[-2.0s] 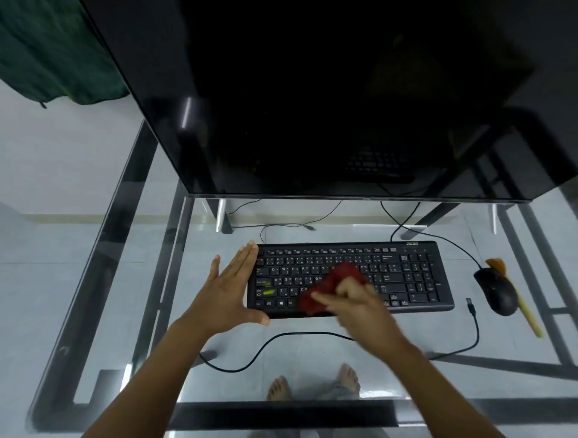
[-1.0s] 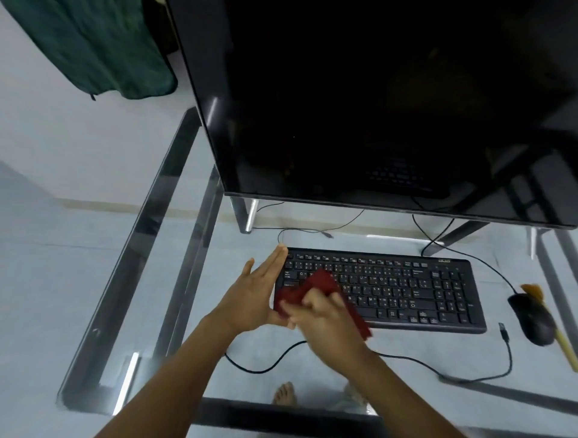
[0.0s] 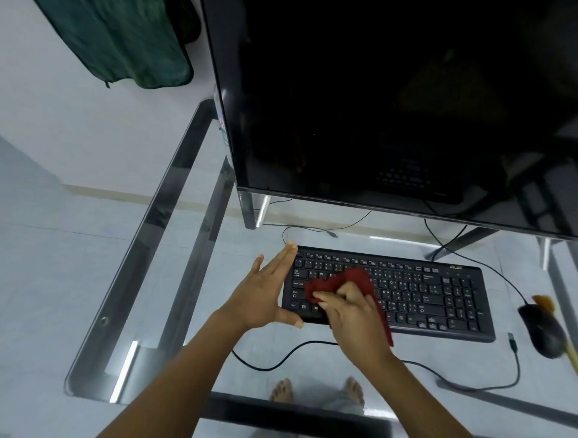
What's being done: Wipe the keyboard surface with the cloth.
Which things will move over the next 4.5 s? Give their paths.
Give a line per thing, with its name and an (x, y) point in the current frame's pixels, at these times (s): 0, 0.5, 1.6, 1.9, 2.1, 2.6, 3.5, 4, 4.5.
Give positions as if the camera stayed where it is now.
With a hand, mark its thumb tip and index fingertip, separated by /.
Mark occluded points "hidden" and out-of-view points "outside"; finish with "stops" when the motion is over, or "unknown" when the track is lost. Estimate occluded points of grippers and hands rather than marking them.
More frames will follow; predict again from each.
red cloth: (350, 284) (349, 266) (334, 283) (328, 269) (324, 285) (327, 288) (326, 260) (332, 274) (326, 287)
right hand: (325, 308)/(318, 297) (332, 265)/(339, 247) (325, 252)/(321, 240) (292, 290)/(287, 277) (307, 319)/(297, 314) (294, 324)/(297, 331) (302, 279)/(298, 265) (332, 253)/(326, 236) (295, 313)/(291, 310)

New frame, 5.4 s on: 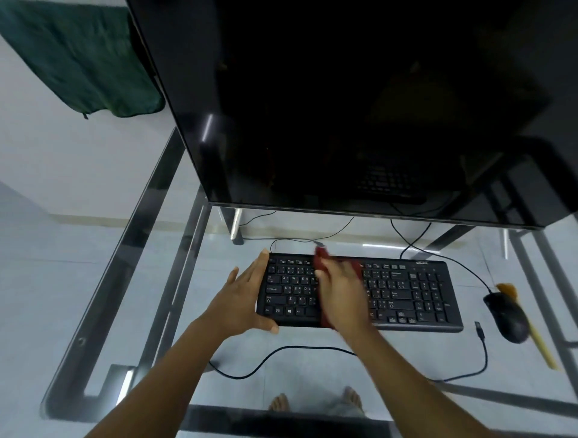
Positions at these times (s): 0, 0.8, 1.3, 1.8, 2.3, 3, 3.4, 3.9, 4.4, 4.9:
red cloth: (329, 269) (297, 255) (292, 261) (316, 276) (296, 304) (291, 310) (370, 290) (382, 265) (381, 278) (395, 295)
left hand: (282, 328)/(265, 248) (282, 328)/(263, 247) (283, 327)/(263, 247) (283, 329)/(264, 248) (281, 331)/(263, 248) (282, 332)/(266, 248) (305, 310)/(284, 244) (343, 301)/(319, 265) (345, 305)/(319, 265) (399, 312)/(371, 265)
right hand: (320, 271)/(321, 259) (294, 264)/(294, 254) (309, 281)/(293, 253) (312, 264)/(312, 245) (284, 331)/(262, 318) (304, 334)/(279, 317) (368, 308)/(361, 292) (383, 271)/(378, 254) (372, 290)/(370, 269) (389, 307)/(384, 290)

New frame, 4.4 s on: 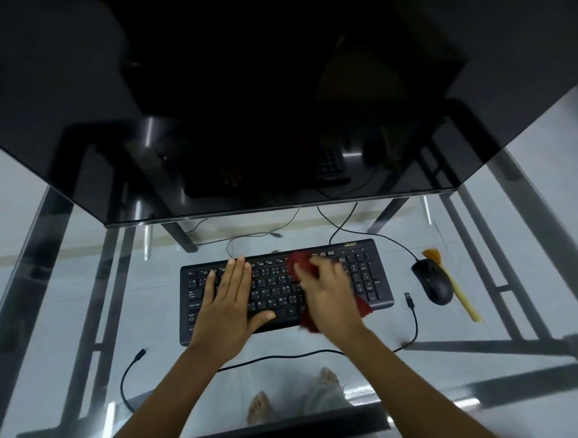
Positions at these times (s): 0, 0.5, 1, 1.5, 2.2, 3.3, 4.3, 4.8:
red cloth: (307, 271) (319, 286) (351, 275) (342, 280) (359, 265) (326, 282) (271, 277) (241, 276)
left hand: (273, 307)/(245, 269) (327, 302)/(297, 258) (326, 308)/(296, 260) (326, 309)/(295, 259) (326, 309)/(295, 259) (285, 330)/(264, 252) (249, 337)/(224, 260) (209, 338)/(180, 260)
right hand: (299, 285)/(295, 264) (317, 300)/(311, 283) (357, 308)/(353, 268) (351, 309)/(340, 286) (362, 269)/(362, 252) (324, 304)/(309, 299) (266, 296)/(250, 276) (245, 298)/(226, 279)

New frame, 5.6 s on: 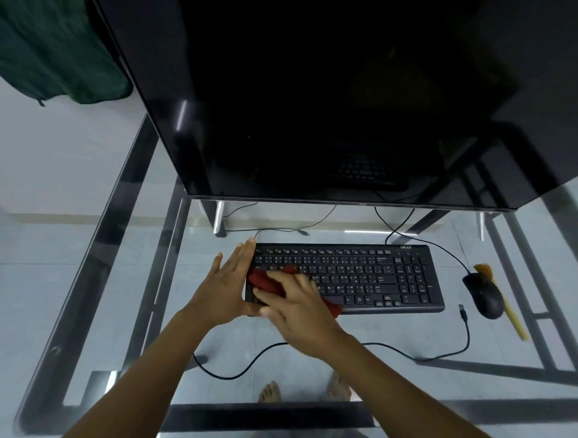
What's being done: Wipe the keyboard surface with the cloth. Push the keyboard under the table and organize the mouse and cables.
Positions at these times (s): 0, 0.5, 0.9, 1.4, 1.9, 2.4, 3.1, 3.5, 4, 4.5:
red cloth: (271, 284) (300, 304) (408, 279) outside (522, 303) (534, 302) stops
black keyboard: (344, 278) (344, 278) (344, 278) (344, 278) (344, 278) (344, 278) (347, 278) (327, 248) (323, 232) (319, 227)
left hand: (271, 313)/(252, 239) (294, 286)/(286, 265) (406, 263)/(403, 259) outside/(576, 288) (519, 267)/(515, 262) (468, 250)/(461, 243) (295, 315)/(258, 268) (263, 280)/(247, 237) (253, 253)/(242, 230) (253, 247)/(240, 221)
right hand: (265, 307)/(257, 288) (308, 275)/(316, 269) (457, 275)/(452, 264) outside (566, 270)/(559, 259) (483, 245)/(479, 227) (413, 311)/(429, 270) (390, 274)/(404, 240) (383, 262)/(401, 233) (382, 252)/(400, 226)

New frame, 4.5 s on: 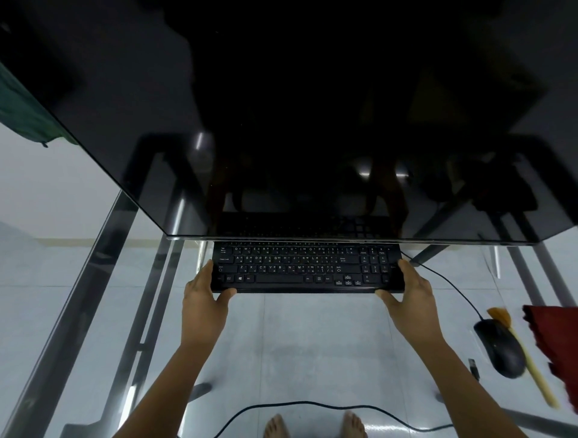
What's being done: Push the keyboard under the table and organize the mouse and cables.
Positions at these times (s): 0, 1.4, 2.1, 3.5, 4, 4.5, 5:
black wired mouse: (500, 348) (492, 340) (476, 297) (481, 259) (478, 270) stops
black USB cable: (312, 403) (312, 403) (312, 403) (312, 403) (312, 403) (274, 364) (354, 345)
left hand: (234, 290)/(220, 262) (386, 300)/(376, 277) (416, 298)/(400, 278) (394, 298)/(380, 276) (219, 346)/(210, 323) (182, 347)/(184, 331) (293, 230)/(297, 253)
right hand: (378, 293)/(398, 263) (500, 334)/(502, 317) (468, 299)/(479, 289) (457, 285)/(468, 267) (279, 335)/(268, 320) (214, 353)/(208, 332) (284, 265)/(281, 276)

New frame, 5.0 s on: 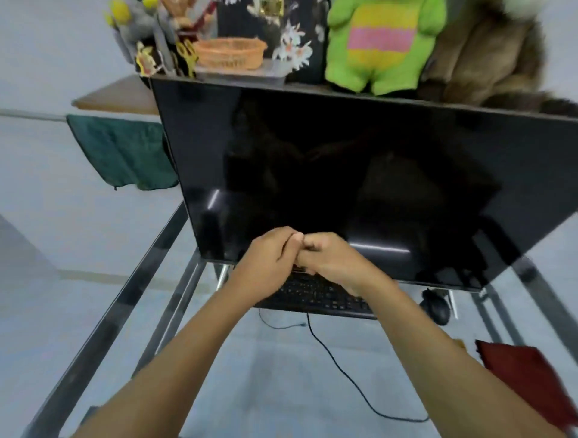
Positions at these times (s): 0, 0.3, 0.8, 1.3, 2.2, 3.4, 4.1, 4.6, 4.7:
black USB cable: (339, 367) (402, 281) (354, 219) (337, 165) (316, 195) (347, 218) (385, 295) (382, 311) (383, 307)
left hand: (299, 235)/(301, 250) (372, 208)/(373, 230) (368, 149)/(379, 158) (324, 111)/(348, 117) (333, 117)/(349, 121) (354, 186)/(367, 221) (399, 280)/(405, 280) (408, 308)/(408, 308) (411, 304)/(412, 304)
right hand: (292, 257)/(290, 264) (399, 207)/(392, 211) (394, 228)/(383, 239) (396, 189)/(380, 201) (344, 224)/(335, 231) (374, 219)/(371, 236) (415, 290)/(420, 298) (410, 305)/(408, 313) (410, 300)/(409, 307)

